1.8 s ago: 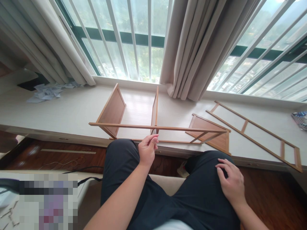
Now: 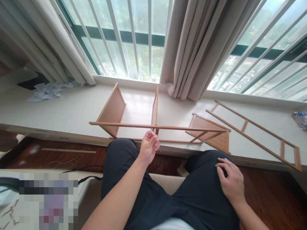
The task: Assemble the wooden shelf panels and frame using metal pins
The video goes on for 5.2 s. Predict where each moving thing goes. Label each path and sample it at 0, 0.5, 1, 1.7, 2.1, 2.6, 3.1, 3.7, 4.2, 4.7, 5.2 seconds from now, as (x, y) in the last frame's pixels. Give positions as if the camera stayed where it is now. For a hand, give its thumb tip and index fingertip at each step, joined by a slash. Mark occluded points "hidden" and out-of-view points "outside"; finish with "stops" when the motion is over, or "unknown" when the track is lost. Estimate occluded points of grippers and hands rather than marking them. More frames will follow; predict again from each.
left hand: (157, 136)/(153, 136) (160, 137)/(153, 135) (161, 136)/(156, 140) (158, 135)/(156, 145) (154, 133)/(153, 143) (156, 135)/(151, 142) (158, 136)/(151, 140) (159, 137)/(152, 140) stops

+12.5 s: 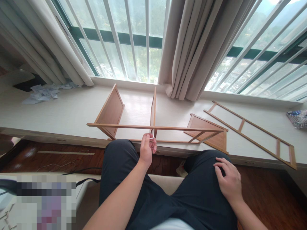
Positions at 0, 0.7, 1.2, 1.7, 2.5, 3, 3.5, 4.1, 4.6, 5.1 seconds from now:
left hand: (149, 134)/(152, 137) (149, 132)/(157, 141) (154, 136)/(150, 145) (155, 137)/(149, 143) (155, 138)/(150, 139) (156, 139)/(154, 140) (155, 140)/(150, 138) (155, 138)/(153, 145) (158, 139)/(154, 142) (157, 139)/(153, 141)

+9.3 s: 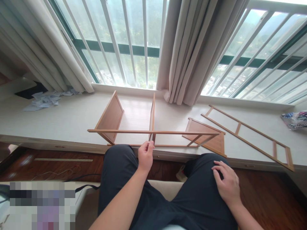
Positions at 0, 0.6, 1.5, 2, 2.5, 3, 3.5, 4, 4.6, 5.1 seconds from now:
left hand: (152, 142)/(152, 150) (152, 142)/(153, 150) (153, 143)/(154, 150) (150, 142)/(153, 149) (150, 140)/(152, 147) (149, 140)/(152, 148) (153, 145)/(146, 139) (156, 145)/(151, 138) (155, 141)/(150, 136) (155, 141)/(150, 135)

